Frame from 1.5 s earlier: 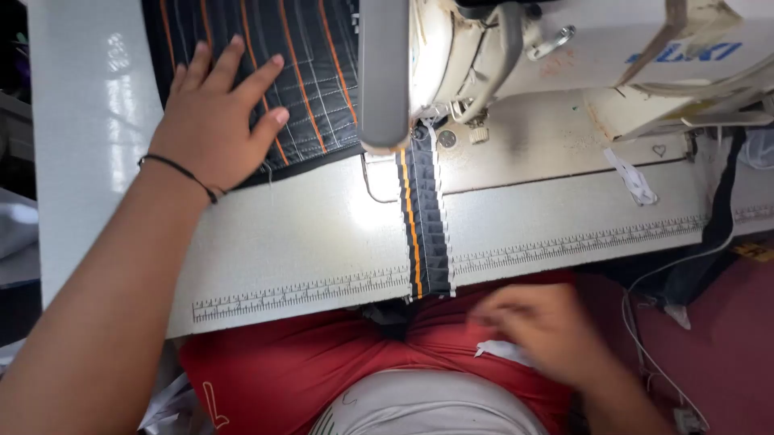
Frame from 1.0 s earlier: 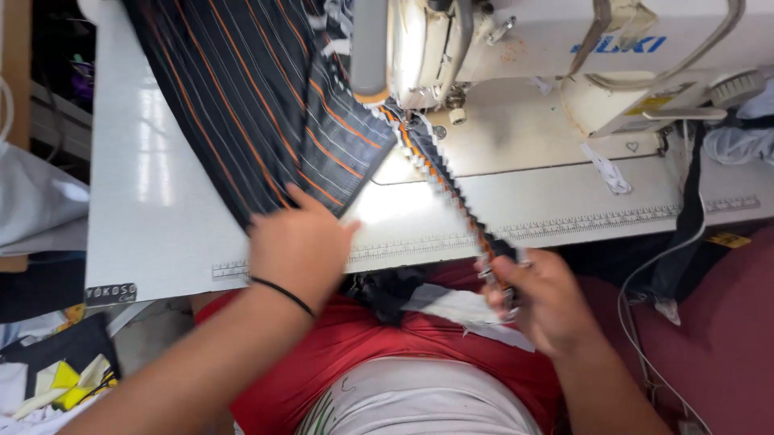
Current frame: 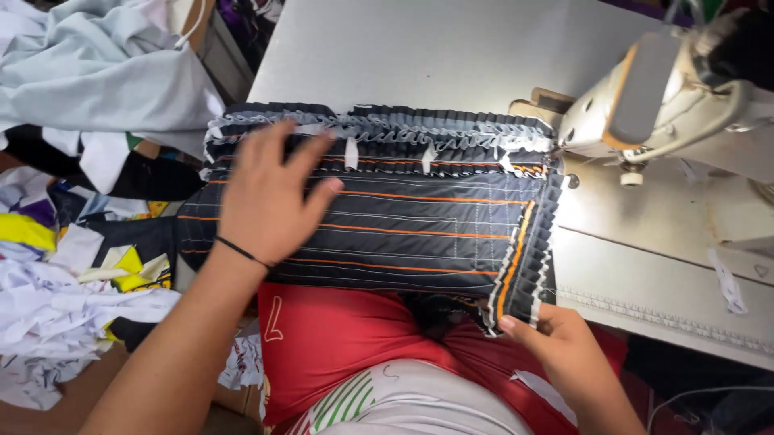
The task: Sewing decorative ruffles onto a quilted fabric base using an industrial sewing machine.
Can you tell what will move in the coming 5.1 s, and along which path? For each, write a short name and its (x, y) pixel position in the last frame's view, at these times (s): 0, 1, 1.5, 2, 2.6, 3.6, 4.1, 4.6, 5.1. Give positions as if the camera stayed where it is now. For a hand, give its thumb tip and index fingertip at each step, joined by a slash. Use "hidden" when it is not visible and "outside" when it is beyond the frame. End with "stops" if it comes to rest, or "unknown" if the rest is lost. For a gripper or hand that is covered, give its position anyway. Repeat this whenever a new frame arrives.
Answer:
dark striped quilted mat with ruffled edge: (363, 211) (368, 204) (368, 209) (367, 211) (368, 210) (383, 197) (384, 193) (383, 197) (363, 201)
pleated ruffle strip with orange stripe: (528, 254) (544, 257) (540, 255) (539, 258) (539, 255) (561, 222) stops
left hand: (336, 180)/(326, 135) (392, 149)/(393, 90) (363, 138)/(357, 132) (351, 167)/(366, 179) (425, 176)/(430, 155) (376, 155)/(397, 126) (373, 164)/(400, 130) (392, 175)/(395, 163) (286, 141)/(274, 116)
right hand: (501, 321)/(485, 312) (537, 286)/(520, 299) (533, 288)/(513, 308) (531, 289)/(512, 310) (533, 289)/(513, 306) (431, 160)/(427, 150) (432, 160)/(417, 146) (427, 161)/(422, 164) (409, 174)/(405, 150)

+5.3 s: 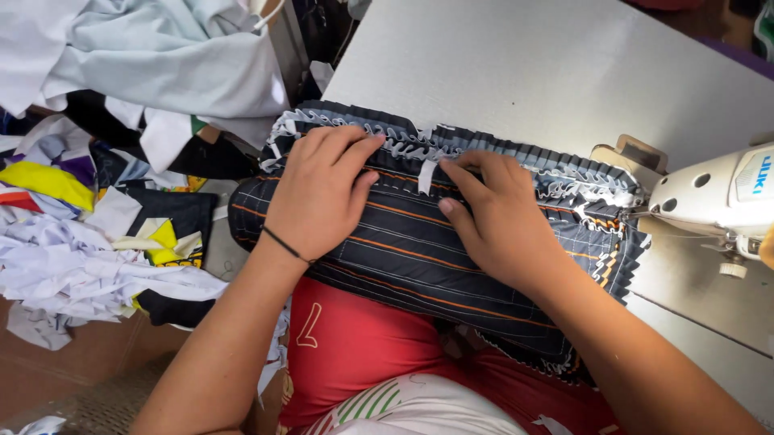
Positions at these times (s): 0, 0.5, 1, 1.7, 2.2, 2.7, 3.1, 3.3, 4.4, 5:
dark striped quilted mat with ruffled edge: (417, 230) (400, 228) (405, 226) (423, 233) (417, 223) (416, 221) (411, 227) (432, 260) (445, 354) (458, 377)
left hand: (372, 171)/(380, 142) (330, 168)/(331, 170) (296, 155)/(276, 132) (400, 188)/(417, 165) (318, 142)/(281, 99) (303, 134)/(277, 112) (295, 135)/(279, 126) (363, 223)/(354, 173) (251, 411)/(286, 413) outside
right hand: (448, 198)/(443, 166) (433, 196)/(422, 202) (434, 164)/(442, 139) (529, 227)/(583, 196) (500, 208)/(564, 173) (506, 195)/(578, 174) (411, 222)/(452, 164) (504, 263)/(542, 214) (496, 247)/(503, 246) (509, 268)/(508, 236)

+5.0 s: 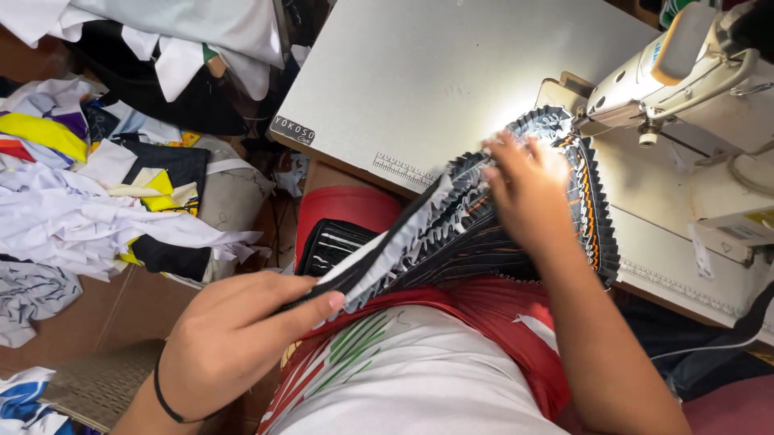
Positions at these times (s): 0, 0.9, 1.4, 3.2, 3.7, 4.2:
dark striped quilted mat with ruffled edge: (453, 236) (418, 142) (407, 126) (432, 105) (441, 102) (429, 110)
pleated ruffle strip with orange stripe: (595, 217) (560, 207) (647, 193) (523, 216) (557, 205) (544, 220)
left hand: (303, 313)/(331, 293) (451, 150)/(447, 100) (448, 125)/(458, 68) (529, 159)/(555, 148) (545, 148)/(549, 145) (535, 167)/(559, 143)
right hand: (487, 170)/(484, 146) (544, 238)/(562, 225) (684, 212)/(678, 195) (519, 265)/(525, 233) unknown

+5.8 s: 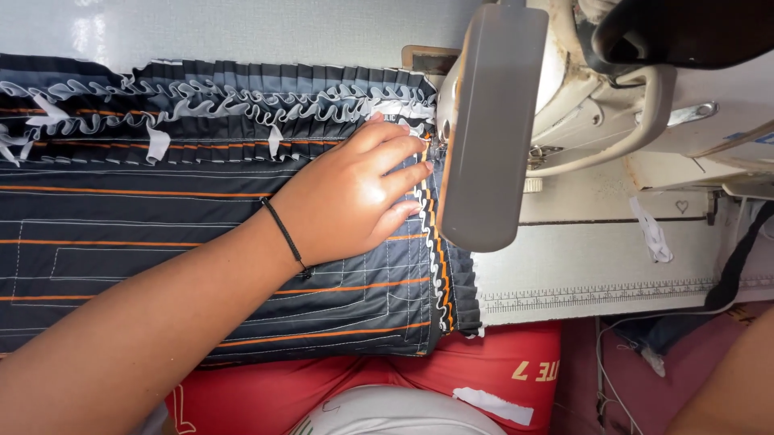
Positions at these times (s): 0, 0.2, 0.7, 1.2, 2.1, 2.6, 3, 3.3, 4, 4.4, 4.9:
dark striped quilted mat with ruffled edge: (212, 217) (213, 215) (213, 211) (210, 216) (465, 318) (478, 299) (495, 298) (481, 295) (487, 270) (495, 263) (544, 237)
pleated ruffle strip with orange stripe: (453, 278) (453, 277) (452, 275) (453, 276) (544, 162) (586, 280) (437, 272) (455, 415) (426, 291) (464, 280) (459, 274)
left hand: (415, 206)/(429, 172) (414, 206)/(428, 172) (415, 207)/(429, 172) (415, 202)/(422, 176) (427, 376)/(377, 386) (401, 261)/(415, 196) (427, 302)/(390, 284) (387, 270)/(416, 243) (399, 250)/(410, 217) (432, 264)/(441, 182) (428, 239)/(427, 185)

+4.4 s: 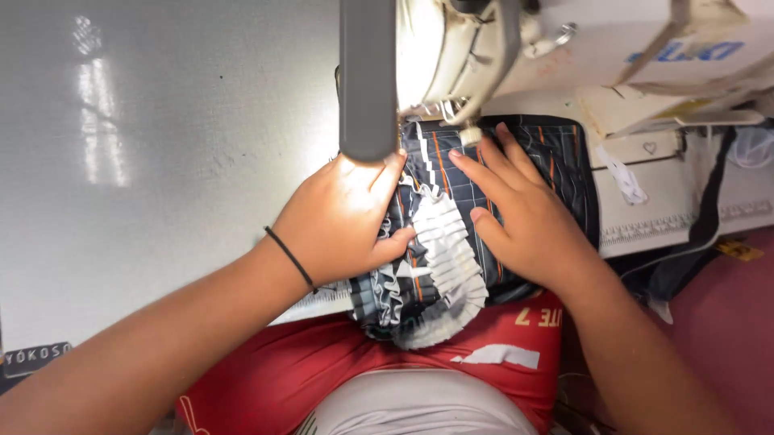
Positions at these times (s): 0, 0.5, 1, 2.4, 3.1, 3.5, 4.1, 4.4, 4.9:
dark striped quilted mat with ruffled edge: (466, 224) (497, 187) (408, 212) (484, 192) (466, 193) (456, 211) (464, 220) stops
pleated ruffle strip with orange stripe: (445, 248) (435, 239) (421, 229) (421, 297) (440, 293) (465, 230) (453, 228) (463, 230) (456, 245)
left hand: (407, 233)/(401, 154) (396, 207)/(389, 159) (400, 237)/(410, 162) (394, 228)/(398, 159) (389, 180)/(404, 136) (405, 262)/(397, 192) (396, 194)/(382, 145) (409, 234)/(381, 141) (387, 249)/(390, 256)
right hand: (482, 211)/(455, 153) (401, 213)/(406, 210) (380, 202)/(391, 205) (410, 210)/(437, 235) (413, 206)/(406, 184) (467, 256)/(472, 209) (473, 237)/(478, 212) (475, 249)/(481, 253) (482, 268)/(485, 268)

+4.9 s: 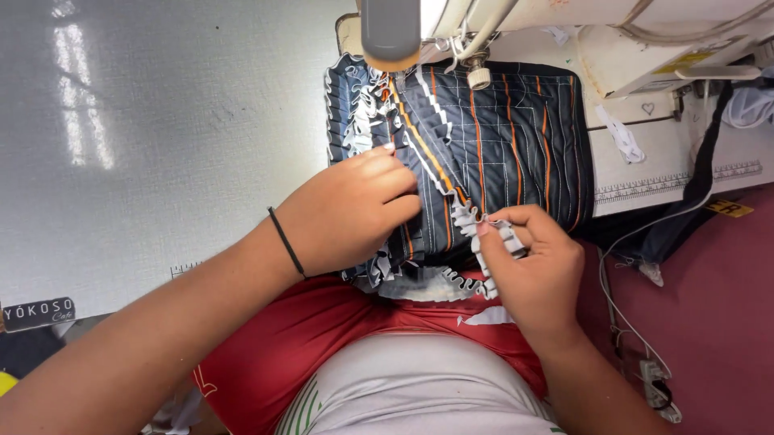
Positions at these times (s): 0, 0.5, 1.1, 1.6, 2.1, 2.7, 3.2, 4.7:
dark striped quilted mat with ruffled edge: (466, 175) (462, 178) (457, 182) (465, 170) (466, 162) (455, 150) (458, 149) (461, 152)
pleated ruffle strip with orange stripe: (460, 205) (421, 196) (407, 188) (421, 184) (419, 194) (418, 211) (434, 176) (409, 188)
left hand: (394, 206)/(397, 214) (386, 181)/(384, 125) (381, 198)/(397, 138) (405, 210)/(402, 136) (387, 147)/(402, 85) (380, 117)/(379, 44) (372, 198)/(379, 188) (381, 204)/(383, 153)
right hand: (487, 226)/(489, 225) (430, 257)/(435, 253) (389, 272)/(400, 265) (432, 221)/(427, 170) (423, 184)/(421, 127) (421, 149)/(413, 92) (463, 198)/(462, 198) (408, 282)/(405, 280)

